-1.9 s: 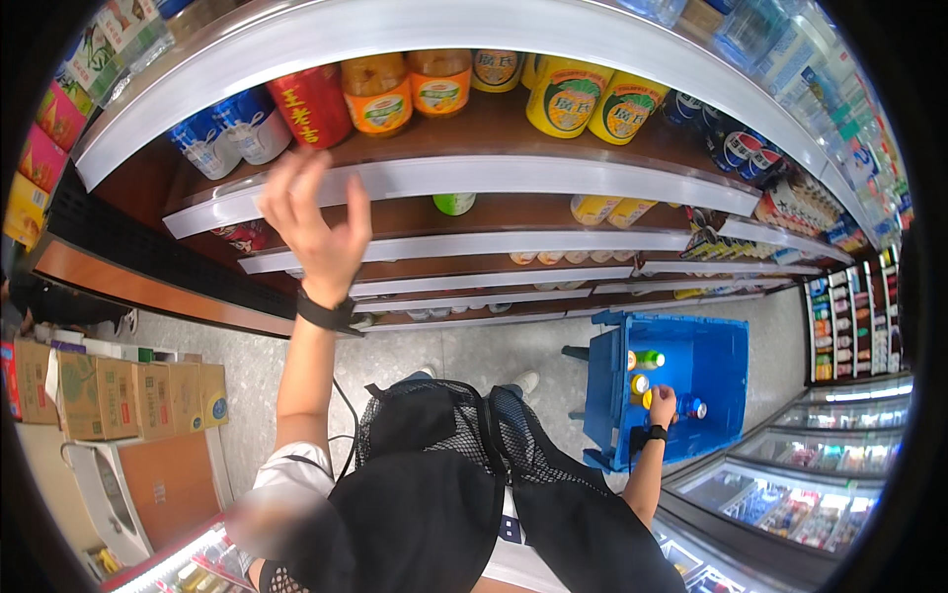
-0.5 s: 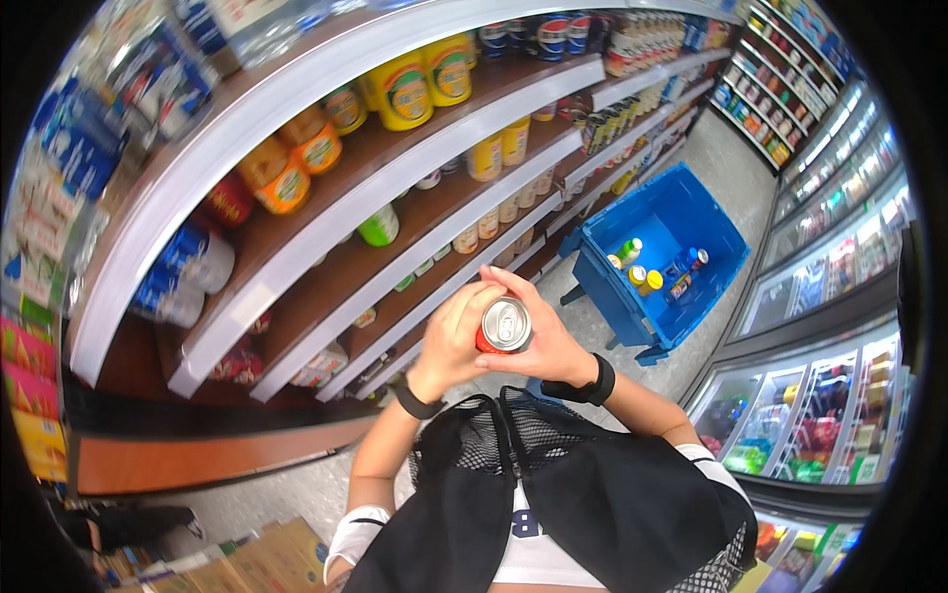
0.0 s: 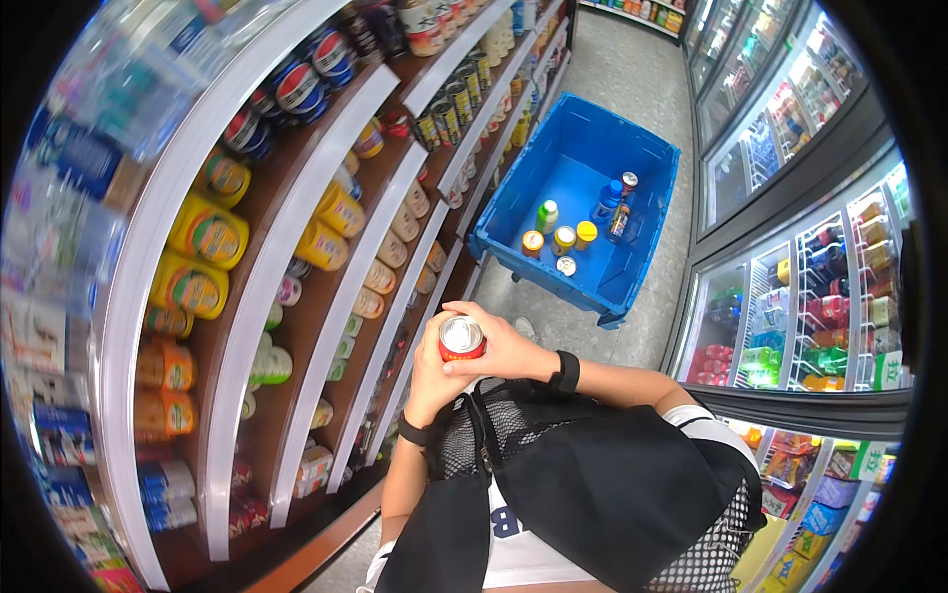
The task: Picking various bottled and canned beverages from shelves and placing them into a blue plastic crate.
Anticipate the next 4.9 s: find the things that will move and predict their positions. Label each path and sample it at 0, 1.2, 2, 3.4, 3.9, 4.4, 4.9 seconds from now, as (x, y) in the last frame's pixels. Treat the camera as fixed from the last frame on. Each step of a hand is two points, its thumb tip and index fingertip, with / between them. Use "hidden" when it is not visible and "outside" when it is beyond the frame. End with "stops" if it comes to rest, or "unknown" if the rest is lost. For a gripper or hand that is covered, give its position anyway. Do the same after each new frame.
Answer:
red herbal tea can: (462, 339) (566, 232) (587, 233) (580, 215) stops
blue and white can: (170, 513) hidden hidden (188, 517) (208, 549) (366, 495) (447, 443)
left hand: (483, 355)/(456, 310) (502, 308)/(492, 294) (491, 347)/(479, 342) (185, 492)/(167, 518) (215, 507)/(199, 557) (406, 470)/(342, 465) (477, 442)/(436, 405)
right hand: (449, 367)/(446, 301) (561, 234)/(579, 226) (573, 239)/(589, 221) (425, 374)/(413, 361) (407, 419)/(391, 409) (406, 485)/(349, 435) (451, 438)/(438, 397)

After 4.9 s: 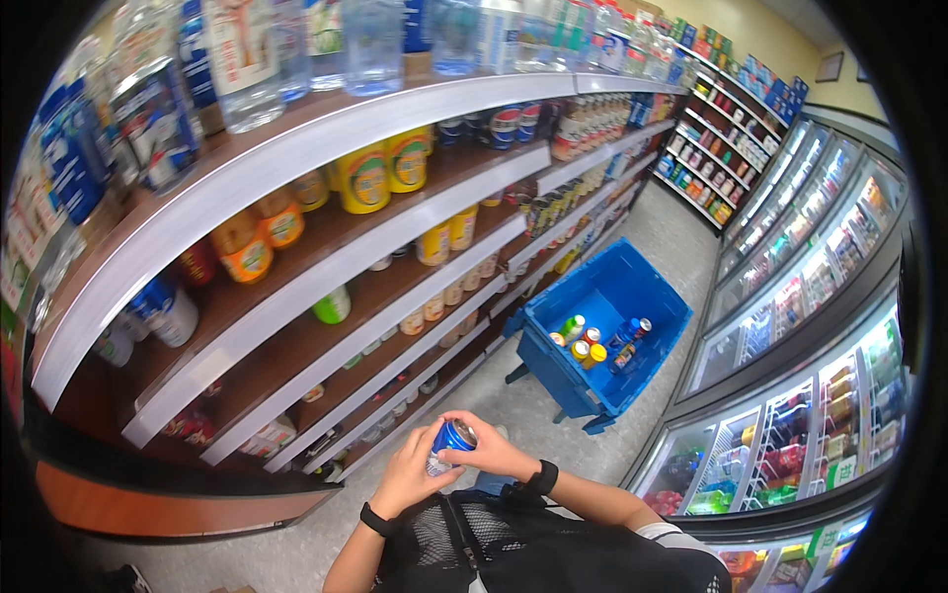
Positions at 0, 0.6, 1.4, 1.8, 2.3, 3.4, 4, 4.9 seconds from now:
blue and white can: (450, 445) (495, 411) (536, 379) (571, 392) (579, 411) hidden hidden hidden
white and green can: (113, 345) hidden hidden hidden hidden hidden (106, 361) (216, 435)
left hand: (461, 470)/(441, 417) (514, 423)/(504, 378) (524, 376)/(520, 358) (514, 388)/(507, 379) (502, 407)/(494, 401) (163, 391)/(160, 392) (104, 345)/(82, 333) (244, 433)/(180, 408)
right hand: (441, 453)/(442, 414) (499, 405)/(496, 381) (550, 361)/(557, 351) (570, 375)/(588, 366) (570, 397)/(588, 395) (578, 359)/(582, 355) (471, 414)/(469, 408) (406, 456)/(401, 429)

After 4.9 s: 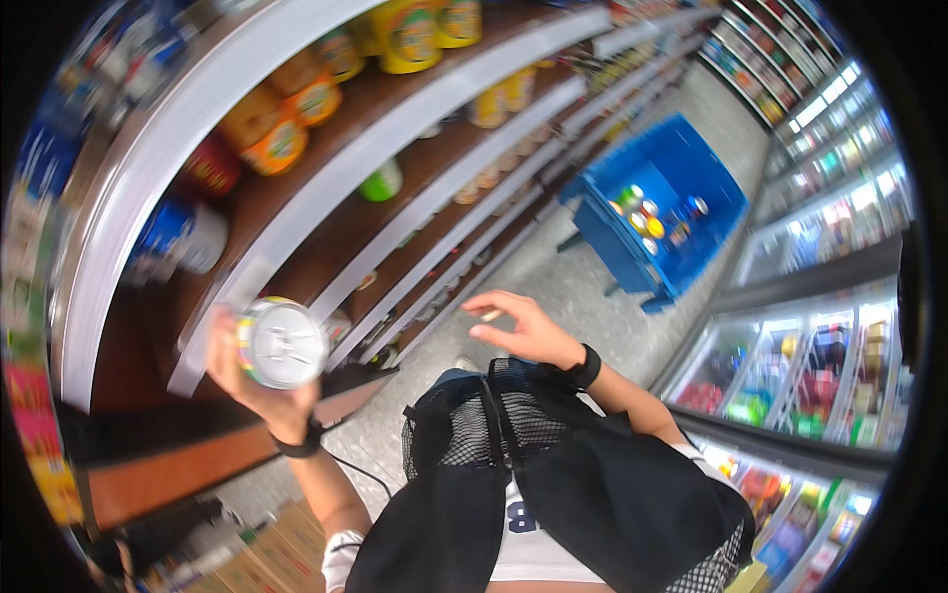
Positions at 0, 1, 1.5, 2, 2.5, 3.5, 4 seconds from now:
white and green can: (279, 342) (654, 207) (646, 184) (640, 202) (645, 190) stops
left hand: (306, 330)/(233, 324) (590, 262)/(587, 236) (531, 308)/(515, 298) (531, 333)/(512, 330) (405, 331)/(389, 329) (230, 326)/(201, 338) (232, 309)/(212, 310)
right hand: (477, 331)/(470, 302) (624, 242)/(635, 224) (625, 200)/(639, 190) (631, 211)/(640, 211) (634, 201)/(636, 201) (565, 285)/(563, 281) (564, 303)/(561, 300)

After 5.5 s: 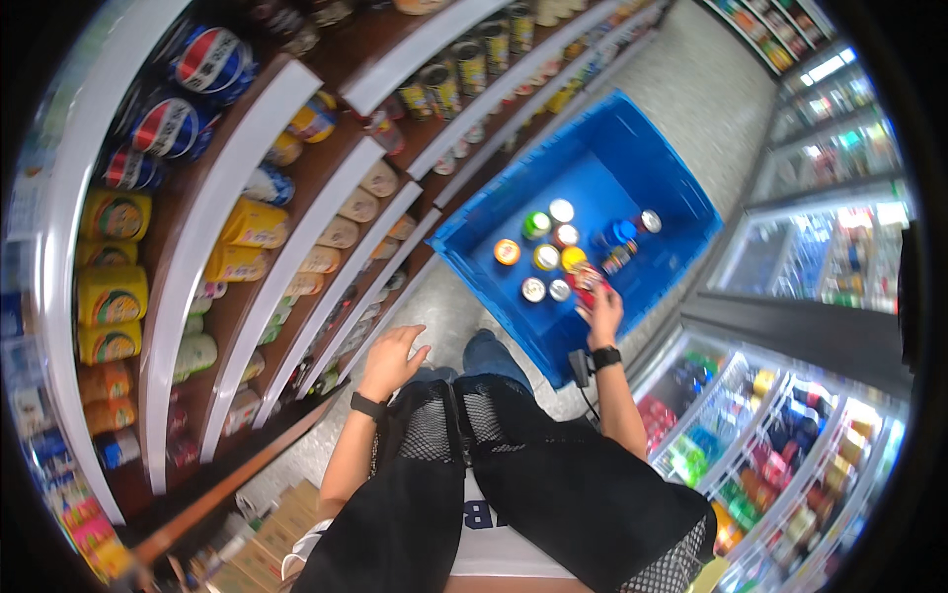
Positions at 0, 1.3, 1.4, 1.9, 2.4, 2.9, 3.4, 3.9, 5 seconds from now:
yellow bottle with yellow cap: (237, 264) (241, 266) (237, 270) (344, 381) (387, 393) (464, 335) (586, 264) (605, 271) (597, 265)
small drink with silver and purple lid: hidden hidden hidden (221, 260) (221, 260) (221, 260) (221, 260) hidden (220, 288)
left hand: (428, 345)/(421, 325) (267, 240)/(222, 238) (269, 242)/(223, 238) (373, 360)/(359, 324) (400, 393)/(416, 352) (304, 310)/(299, 294) (260, 306)/(254, 300) (267, 326)/(261, 318) (233, 260)/(213, 256)
right hand: (585, 278)/(591, 276) (595, 266)/(599, 262) (585, 270)/(589, 265) (383, 375)/(404, 316) (393, 386)/(412, 333) (474, 322)/(495, 304) (591, 254)/(604, 258) (599, 257)/(613, 268) (580, 273)/(593, 266)

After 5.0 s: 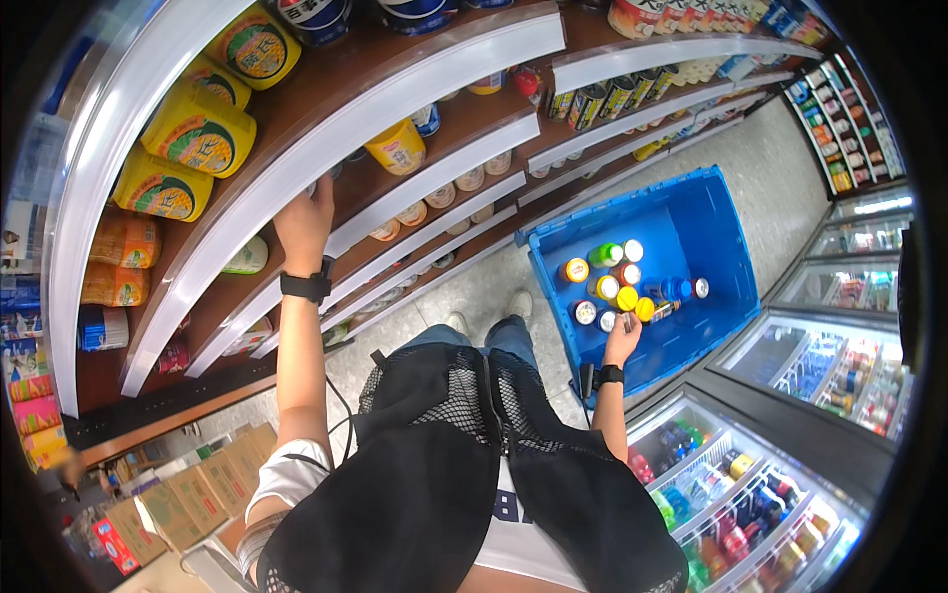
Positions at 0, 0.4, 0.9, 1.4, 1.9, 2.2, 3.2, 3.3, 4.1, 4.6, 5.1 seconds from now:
small drink with silver and purple lid: (314, 184) (337, 227) (495, 371) (596, 433) (636, 451) (654, 414) (599, 274) (599, 278) (668, 264) stops
left hand: (326, 166)/(307, 153) (373, 214)/(330, 193) (480, 371)/(513, 345) (572, 428)/(609, 410) (608, 448)/(636, 424) (635, 416)/(650, 387) (595, 280)/(579, 257) (595, 276)/(576, 259) (671, 250)/(661, 248) (728, 227)/(721, 223) (708, 186)/(700, 184)
right hand: (617, 311)/(629, 309) (564, 342)/(572, 335) (482, 375)/(517, 332) (578, 426)/(615, 395) (612, 450)/(640, 420) (632, 446)/(646, 425) (718, 398)/(716, 393) (723, 385)/(721, 381) (812, 249)/(812, 233) unknown

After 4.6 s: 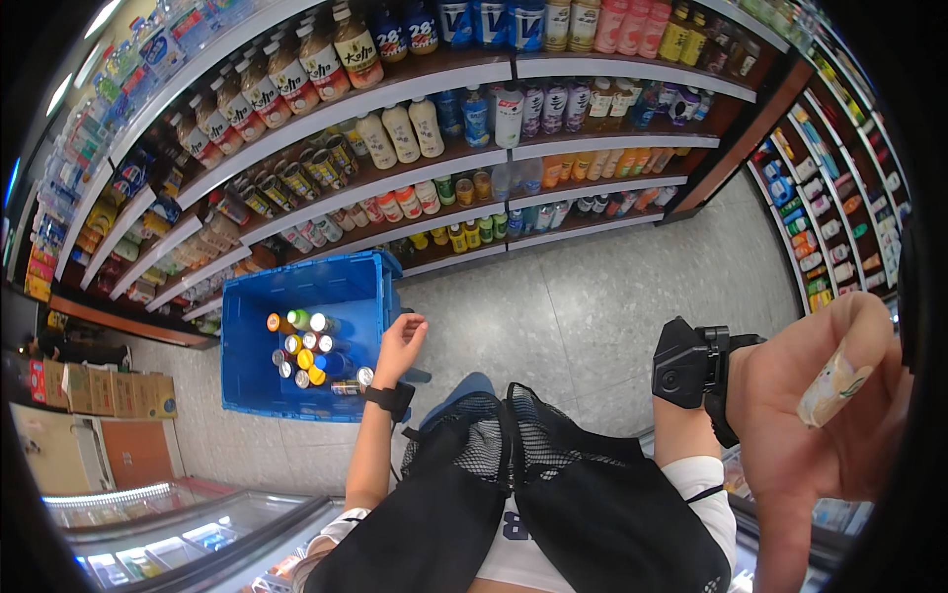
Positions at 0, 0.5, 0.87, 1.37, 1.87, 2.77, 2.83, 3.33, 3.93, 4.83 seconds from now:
brown bottle with cream label: (357, 50) (357, 50) (357, 50) (347, 43) (392, 61) (311, 245) (313, 260) (363, 331) (364, 339) hidden
left hand: (423, 323)/(421, 317) (395, 271)/(392, 268) (371, 116)/(356, 102) (371, 50)/(322, 46) (400, 57)/(380, 53) (312, 232)/(311, 241) (316, 246)/(315, 255) (365, 319)/(355, 326) (359, 321)/(352, 332) (258, 83)/(232, 90)

